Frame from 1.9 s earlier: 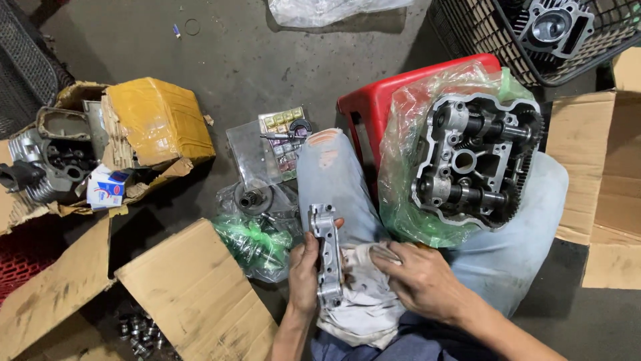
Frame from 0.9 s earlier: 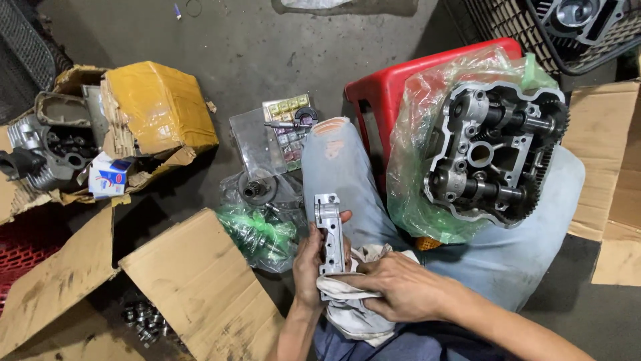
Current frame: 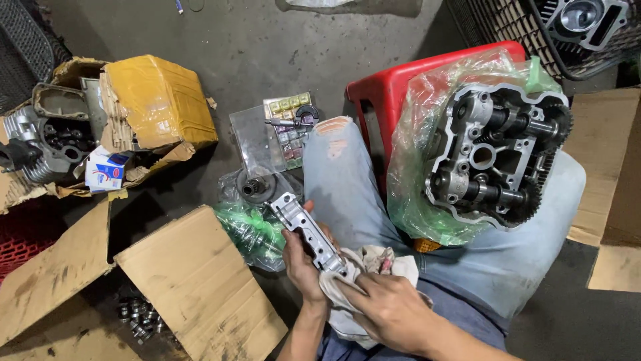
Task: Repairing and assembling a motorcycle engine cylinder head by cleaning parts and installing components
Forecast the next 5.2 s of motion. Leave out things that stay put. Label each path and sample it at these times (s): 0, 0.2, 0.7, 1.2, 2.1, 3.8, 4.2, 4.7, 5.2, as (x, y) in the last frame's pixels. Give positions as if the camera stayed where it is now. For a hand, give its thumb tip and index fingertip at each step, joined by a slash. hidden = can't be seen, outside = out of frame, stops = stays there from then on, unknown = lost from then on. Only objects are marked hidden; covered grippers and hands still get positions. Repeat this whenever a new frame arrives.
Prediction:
silver camshaft holder bracket: (309, 235) (310, 236) (302, 247) (335, 290) (312, 283) (240, 230) (312, 212) (343, 210) (434, 199)
stained white rag: (366, 286) (367, 285) (362, 293) (362, 289) (352, 271) (331, 263) (347, 269) (358, 279) (358, 279)
left hand: (283, 230)/(308, 201) (286, 230)/(313, 202) (281, 236)/(316, 229) (317, 265)/(345, 286) (296, 262)/(323, 279) (220, 224)/(260, 210) (290, 188)/(337, 178) (323, 180)/(364, 173) (441, 191)/(441, 165)
right hand: (359, 315)/(343, 282) (362, 307)/(344, 287) (386, 298)/(390, 288) (367, 260)/(332, 253) (378, 263)/(359, 234) (327, 269)/(319, 262) (328, 287)/(319, 281) (396, 287)/(394, 276) (487, 273)/(486, 265)

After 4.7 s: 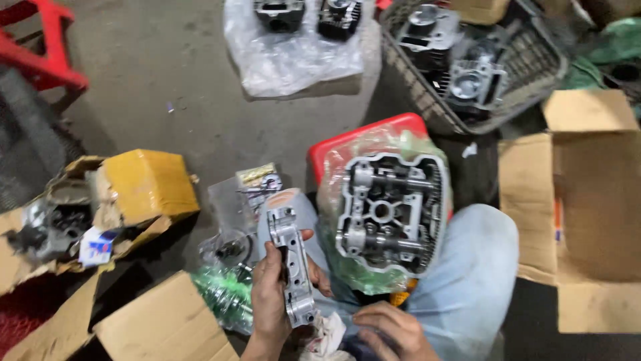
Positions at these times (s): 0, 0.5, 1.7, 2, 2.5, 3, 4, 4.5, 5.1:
silver camshaft holder bracket: (291, 267) (361, 251) (472, 291) (488, 276) (460, 254) (466, 193) (418, 197) stops
left hand: (270, 243)/(311, 232) (359, 245)/(369, 220) (382, 188)/(407, 138) (350, 127)/(371, 128) (338, 120)/(384, 143) (296, 211)/(335, 190) (370, 194)/(378, 172) (366, 189)/(375, 173) (370, 190)/(375, 180)
right hand: (361, 334)/(358, 324) (432, 316)/(429, 308) (492, 330)/(474, 297) (486, 307)/(476, 273) (466, 291)/(446, 275) (490, 233)/(478, 216) (453, 224)/(462, 200) (444, 219)/(451, 196) (452, 221)/(461, 205)

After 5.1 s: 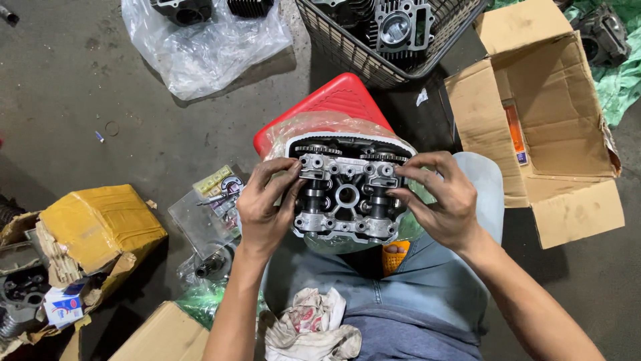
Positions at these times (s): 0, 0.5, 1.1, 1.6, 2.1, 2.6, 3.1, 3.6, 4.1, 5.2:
silver camshaft holder bracket: (350, 169) (351, 172) (348, 165) (353, 165) (366, 159) (371, 156) (370, 155) (367, 157) (363, 161) (334, 163)
left hand: (304, 177)/(303, 166) (303, 176)/(304, 170) (302, 173)/(302, 166) (308, 176)/(303, 165) (333, 175)/(322, 153) (325, 172)/(312, 157) (336, 161)/(315, 156) (332, 162)/(314, 161) (329, 167)/(315, 158) (306, 184)/(295, 157)
right hand: (394, 185)/(396, 167) (398, 183)/(396, 176) (397, 178)/(394, 169) (400, 178)/(404, 161) (407, 174)/(413, 156) (425, 162)/(434, 143) (418, 159)/(412, 148) (416, 161)/(414, 150) (405, 170)/(406, 156) (360, 187)/(354, 143)

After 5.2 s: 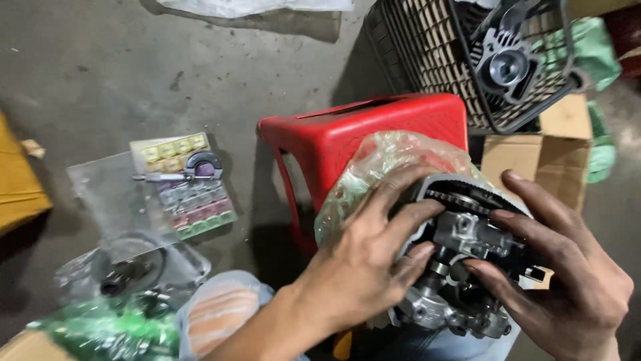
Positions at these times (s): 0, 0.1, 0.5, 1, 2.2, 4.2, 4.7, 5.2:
silver camshaft holder bracket: (477, 237) (482, 235) (498, 239) (498, 250) (555, 298) (491, 202) stops
T-handle socket wrench with blue grip: hidden hidden hidden hidden hidden (391, 247) (405, 257) (504, 334)
left hand: (425, 248)/(437, 208) (429, 242)/(439, 202) (435, 243)/(447, 205) (434, 254)/(446, 219) (477, 297)/(493, 258) unknown
right hand: (469, 270)/(506, 220) (471, 268)/(503, 220) (488, 271)/(506, 239) (480, 285)/(504, 247) outside (416, 279)/(420, 275) (419, 287)/(424, 289) outside

